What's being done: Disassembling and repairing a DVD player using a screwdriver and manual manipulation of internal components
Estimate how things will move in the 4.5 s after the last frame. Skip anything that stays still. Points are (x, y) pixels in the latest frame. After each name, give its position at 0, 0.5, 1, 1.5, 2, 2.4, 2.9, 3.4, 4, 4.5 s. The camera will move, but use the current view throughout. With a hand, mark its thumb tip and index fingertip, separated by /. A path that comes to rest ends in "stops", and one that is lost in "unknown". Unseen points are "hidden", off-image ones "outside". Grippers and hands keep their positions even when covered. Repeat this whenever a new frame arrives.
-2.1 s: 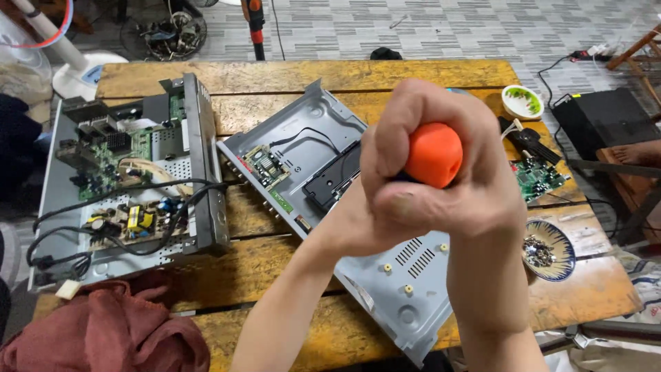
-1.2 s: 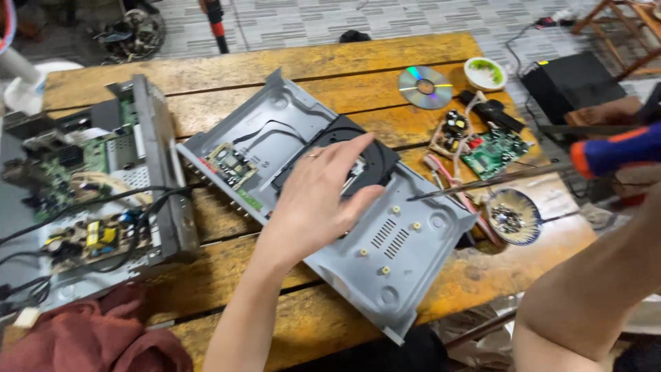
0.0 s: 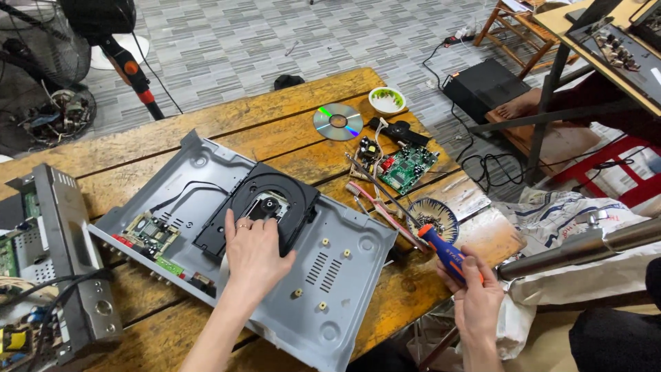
orange and blue screwdriver: (429, 234) (418, 228) (391, 225) (377, 221) (372, 218) stops
small black screwdriver: (393, 251) (393, 251) (393, 251) (393, 251) (393, 251) (350, 240) (373, 251) (90, 306) (109, 296) (105, 301)
open grey DVD player with black disc drive: (258, 236) (249, 242) (247, 240) (244, 246) stops
left hand: (294, 251)/(270, 234) (275, 258)/(254, 242) (272, 260)/(253, 236) (263, 267)/(248, 227) (236, 263)/(227, 239) (238, 259)/(227, 239) (225, 254)/(226, 237) stops
right hand: (470, 259)/(464, 251) (450, 259)/(451, 249) (419, 254)/(423, 244) (391, 251)/(401, 241) (391, 268)/(391, 245) (393, 271)/(391, 248) (431, 236)/(433, 229) (228, 248)/(220, 252) (224, 249)/(218, 257) (221, 253)/(215, 261)

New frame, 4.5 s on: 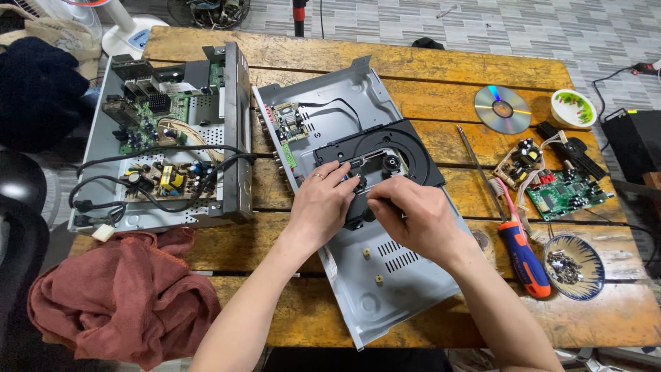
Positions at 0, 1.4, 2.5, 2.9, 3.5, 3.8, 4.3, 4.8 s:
small black screwdriver: (390, 205) (354, 209) (358, 206) (359, 205) (361, 216) (365, 210) (365, 202) (366, 203)
left hand: (350, 194)/(357, 181) (338, 197)/(349, 181) (340, 202)/(355, 179) (345, 201)/(354, 184) (345, 198)/(356, 184) (349, 214)/(372, 197) (379, 223)/(374, 210) (373, 222)/(368, 212)
right hand: (376, 195)/(369, 200) (364, 215)/(360, 194) (348, 211)/(362, 202) (359, 221)/(366, 209) (377, 222)/(360, 201) (379, 219)/(370, 204) (365, 209)/(377, 202) (370, 219)/(379, 208)

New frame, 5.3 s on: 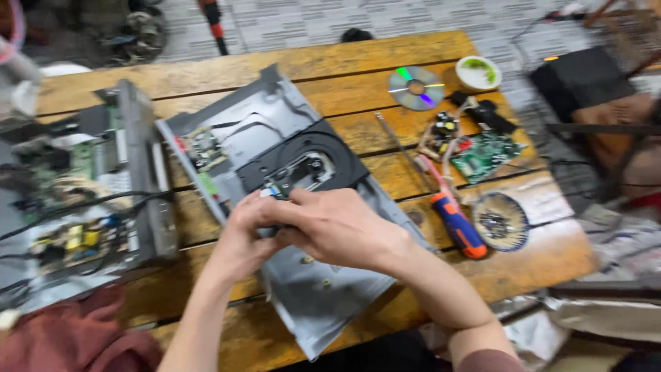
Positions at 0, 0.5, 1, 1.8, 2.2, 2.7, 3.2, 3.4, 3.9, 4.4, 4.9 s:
left hand: (295, 232)/(295, 223) (294, 235)/(285, 224) (295, 230)/(290, 220) (302, 232)/(301, 223) (300, 224)/(291, 216) (292, 230)/(289, 226) (295, 233)/(295, 227) (298, 233)/(298, 234) (290, 232)/(291, 215) (292, 237)/(298, 223) (296, 231)/(279, 238)
right hand: (280, 233)/(272, 213) (278, 233)/(276, 205) (281, 231)/(284, 211) (290, 227)/(286, 210) (282, 223)/(292, 205) (282, 228)/(287, 209) (276, 222)/(299, 205) (286, 229)/(273, 204) (282, 229)/(276, 193) (287, 234)/(269, 200) (289, 230)/(274, 204)

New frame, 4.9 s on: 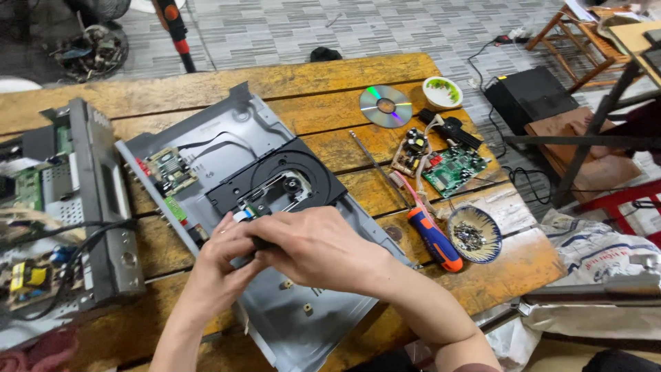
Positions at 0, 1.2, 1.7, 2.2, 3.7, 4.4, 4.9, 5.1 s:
small black screwdriver: (260, 242) (260, 234) (410, 182) hidden (500, 192) (497, 193) (501, 189) (510, 190)
open grey DVD player with black disc drive: (272, 220) (272, 220) (272, 220) (272, 220) (272, 220) (272, 220) (285, 220) (288, 219)
left hand: (268, 254)/(249, 263) (268, 251)/(273, 238) (261, 234)/(253, 205) (268, 241)/(259, 211) (302, 238)/(299, 197) (284, 205)/(277, 186) (186, 208)/(169, 182) (191, 209)/(177, 181)
right hand: (260, 255)/(243, 228) (261, 254)/(257, 234) (423, 163)/(429, 168) unknown

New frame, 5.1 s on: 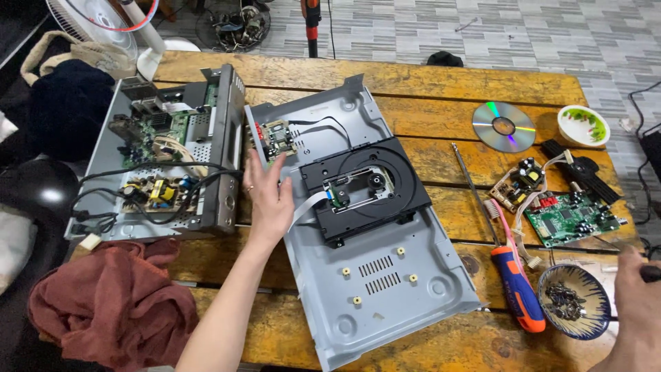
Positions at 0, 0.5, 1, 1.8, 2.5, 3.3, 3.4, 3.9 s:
small black screwdriver: (644, 270) (537, 207) (514, 217) (530, 205) (526, 202) (498, 184) (476, 185) (391, 213)
left hand: (286, 179)/(281, 153) (289, 183)/(289, 155) (297, 184)/(297, 162) (339, 216)/(329, 211) (348, 232)/(337, 220) (315, 189)/(308, 168) (321, 192)/(313, 171) (335, 220)/(318, 172)
right hand: (628, 251)/(634, 279) (519, 182)/(525, 199) (513, 203)/(489, 203) (531, 187)/(518, 185) (521, 190)/(512, 187) (506, 183)/(515, 183) (496, 189)/(497, 188) (403, 234)/(410, 214)

